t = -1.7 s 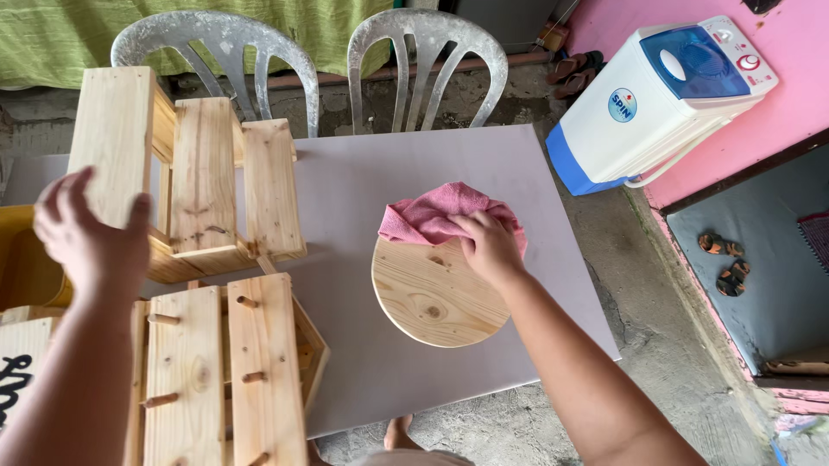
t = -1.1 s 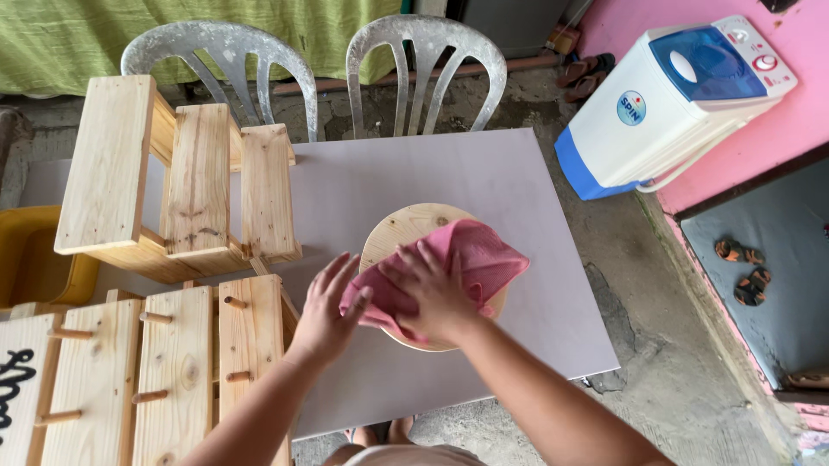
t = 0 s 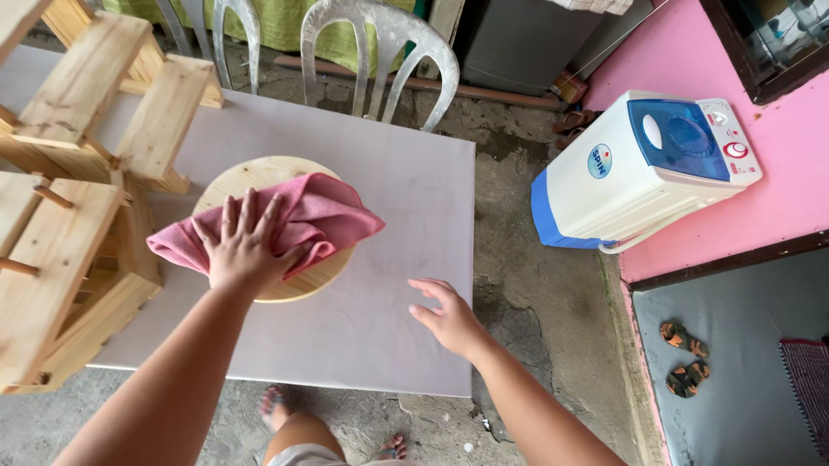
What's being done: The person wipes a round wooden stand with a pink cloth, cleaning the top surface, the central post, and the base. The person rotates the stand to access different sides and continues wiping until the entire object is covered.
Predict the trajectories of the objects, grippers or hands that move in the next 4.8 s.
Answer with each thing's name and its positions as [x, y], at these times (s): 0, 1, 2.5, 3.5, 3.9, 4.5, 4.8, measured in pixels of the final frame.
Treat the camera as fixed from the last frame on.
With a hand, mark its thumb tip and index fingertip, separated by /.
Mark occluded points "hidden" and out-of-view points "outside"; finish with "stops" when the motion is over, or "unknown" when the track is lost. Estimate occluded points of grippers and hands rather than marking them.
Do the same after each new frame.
pink cloth: [288, 223] [348, 258] [413, 275] [338, 212] [363, 289] [351, 231] [386, 311]
round wooden pedestal stand: [273, 229] [344, 268] [422, 298] [426, 279] stops
left hand: [310, 250]/[277, 195] [353, 285]/[327, 242] [354, 370]/[324, 371] [361, 354]/[344, 338] [360, 352]/[344, 344] stops
right hand: [412, 308]/[411, 281] [410, 275]/[399, 272] [427, 304]/[370, 249] [352, 210]/[322, 198] [370, 308]/[333, 298] [353, 231]/[331, 225] [401, 306]/[374, 316]

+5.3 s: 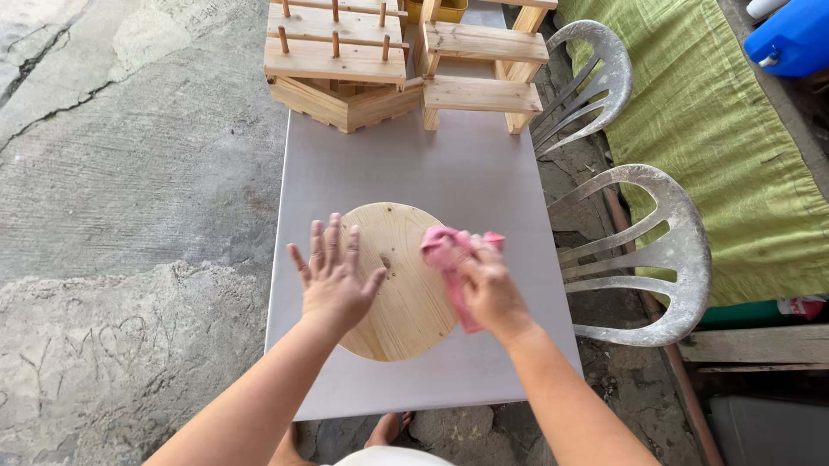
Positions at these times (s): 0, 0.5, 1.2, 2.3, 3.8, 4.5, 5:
pink cloth: [453, 261] [416, 212] [389, 205] [414, 243] [409, 263] [416, 255] [415, 258]
round wooden pedestal stand: [389, 281] [387, 269] [390, 273] [390, 271] [385, 261] [377, 260] [378, 266]
left hand: [382, 271]/[350, 227] [417, 282]/[372, 220] [426, 294]/[369, 219] [398, 255]/[366, 217] [382, 242]/[371, 205] [380, 241]/[369, 204] [371, 258]/[317, 215]
right hand: [463, 270]/[443, 241] [409, 218]/[397, 196] [386, 205]/[377, 191] [415, 264]/[410, 235] [411, 290]/[404, 256] [414, 277]/[415, 244] [412, 267]/[418, 236]

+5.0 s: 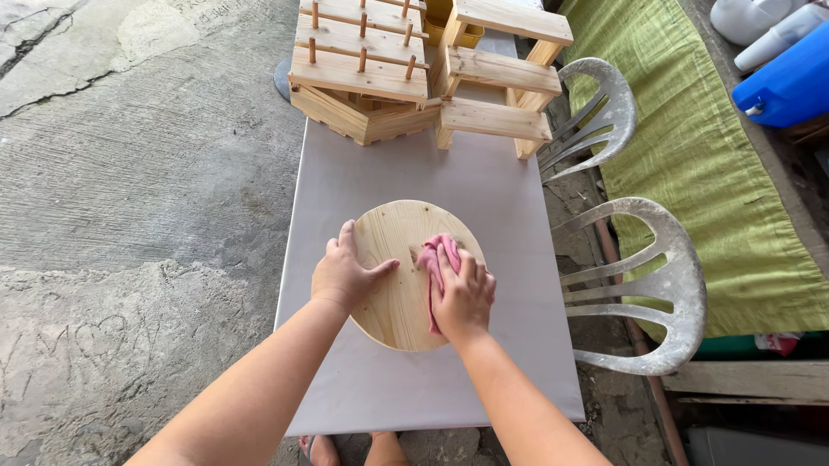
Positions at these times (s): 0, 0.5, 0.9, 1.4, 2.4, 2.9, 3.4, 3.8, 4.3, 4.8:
pink cloth: [438, 269] [433, 281] [439, 235] [422, 219] [432, 279] [447, 277] [451, 274] [439, 245] [432, 237] [435, 234]
left hand: [399, 267]/[346, 221] [401, 266]/[356, 214] [401, 265]/[353, 215] [403, 267]/[360, 214] [406, 266]/[361, 214] [406, 270]/[361, 214] [404, 265]/[359, 211] [404, 267]/[360, 213] stops
right hand: [435, 277]/[442, 248] [432, 298]/[431, 264] [435, 243]/[442, 216] [418, 222]/[419, 198] [433, 301]/[428, 261] [435, 289]/[427, 250] [435, 291]/[428, 259] [420, 256]/[415, 225] [405, 241]/[406, 213] [408, 236]/[408, 209]

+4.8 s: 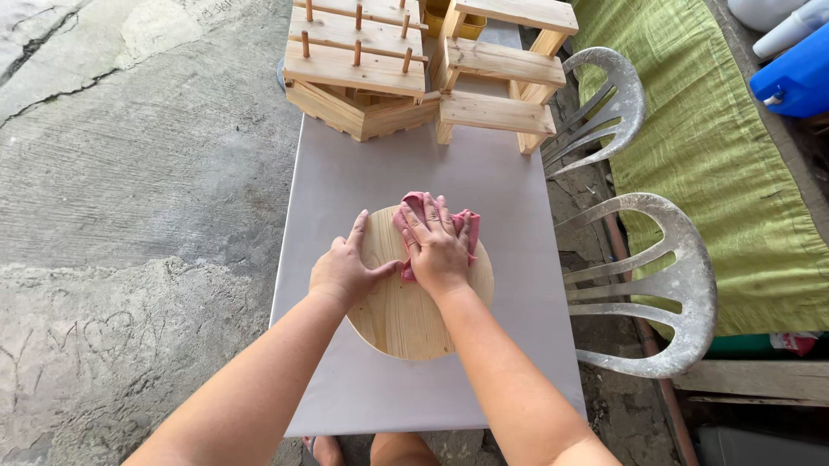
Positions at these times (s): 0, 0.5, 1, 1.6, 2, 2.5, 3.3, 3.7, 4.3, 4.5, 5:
pink cloth: [433, 230] [447, 237] [453, 260] [456, 269] [437, 247] [435, 263] [389, 241] [442, 233] [426, 259] [424, 232] [398, 324]
round wooden pedestal stand: [416, 281] [410, 280] [413, 282] [417, 281] [414, 281] [414, 290] [402, 295] [403, 293] [407, 291] [406, 288] [407, 295]
left hand: [402, 267]/[362, 209] [398, 269]/[362, 210] [401, 267]/[363, 207] [406, 268]/[364, 208] [403, 268]/[364, 209] [359, 300]/[329, 272] [335, 250]/[339, 241] [338, 248]/[341, 240] [339, 241]/[344, 236] [327, 233]/[350, 232] [301, 235]/[341, 236]
right hand: [405, 233]/[405, 204] [425, 238]/[426, 209] [445, 268]/[436, 235] [448, 275]/[439, 244] [423, 258]/[413, 228] [422, 274]/[405, 239] [373, 256]/[363, 225] [435, 243]/[429, 214] [425, 276]/[410, 246] [405, 234]/[397, 206] [399, 343]/[370, 320]

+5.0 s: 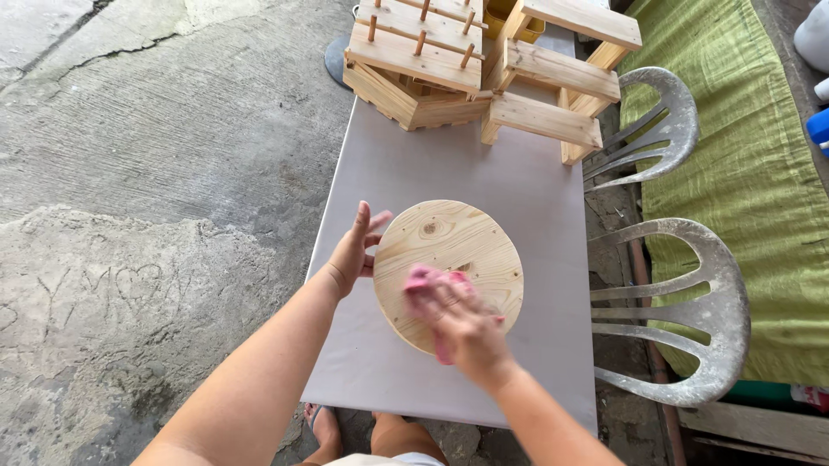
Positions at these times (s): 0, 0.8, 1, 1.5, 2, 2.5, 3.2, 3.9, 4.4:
pink cloth: [442, 302] [535, 301] [550, 285] [528, 276] [479, 246] [417, 222] [460, 240] [488, 276] [489, 214]
round wooden pedestal stand: [448, 278] [441, 283] [446, 280] [442, 280] [445, 279] [441, 278] [414, 264] [430, 268] [453, 254]
left hand: [361, 205]/[389, 215] [398, 238]/[384, 212] [437, 266]/[420, 218] [364, 220]/[328, 186] [416, 266]/[397, 221] [405, 257]/[371, 235] [432, 267]/[425, 244] [426, 260]/[418, 242] [401, 297]/[396, 265]
right hand: [439, 320]/[416, 293] [538, 297]/[526, 273] [558, 272]/[562, 250] [532, 268]/[537, 244] [469, 265]/[460, 231] [423, 239]/[410, 217] [475, 242]/[457, 218] [496, 247]/[487, 246] [476, 208]/[487, 188]

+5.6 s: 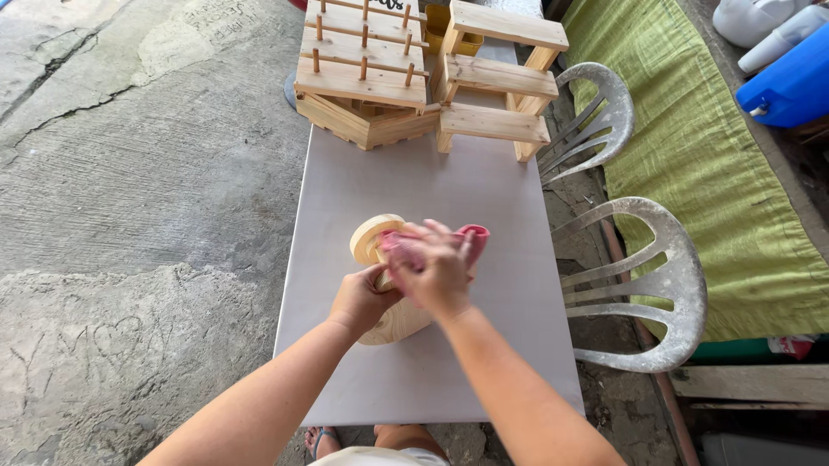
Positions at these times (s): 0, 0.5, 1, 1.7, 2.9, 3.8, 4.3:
pink cloth: [430, 250] [464, 268] [410, 271] [460, 260] [437, 316] [492, 257] [403, 258]
round wooden pedestal stand: [399, 287] [401, 288] [417, 297] [406, 292] [393, 267] [395, 282] [392, 293]
left hand: [402, 292]/[391, 280] [395, 298]/[391, 285] [392, 306]/[381, 276] [390, 319]/[389, 298] [343, 292]/[357, 288] [356, 306]/[346, 307] [346, 273]/[355, 273]
right hand: [393, 260]/[402, 246] [474, 245]/[465, 243] [401, 252]/[413, 254] [468, 242]/[468, 236] [432, 327]/[427, 308] [498, 255]/[495, 239] [366, 285]/[373, 248]

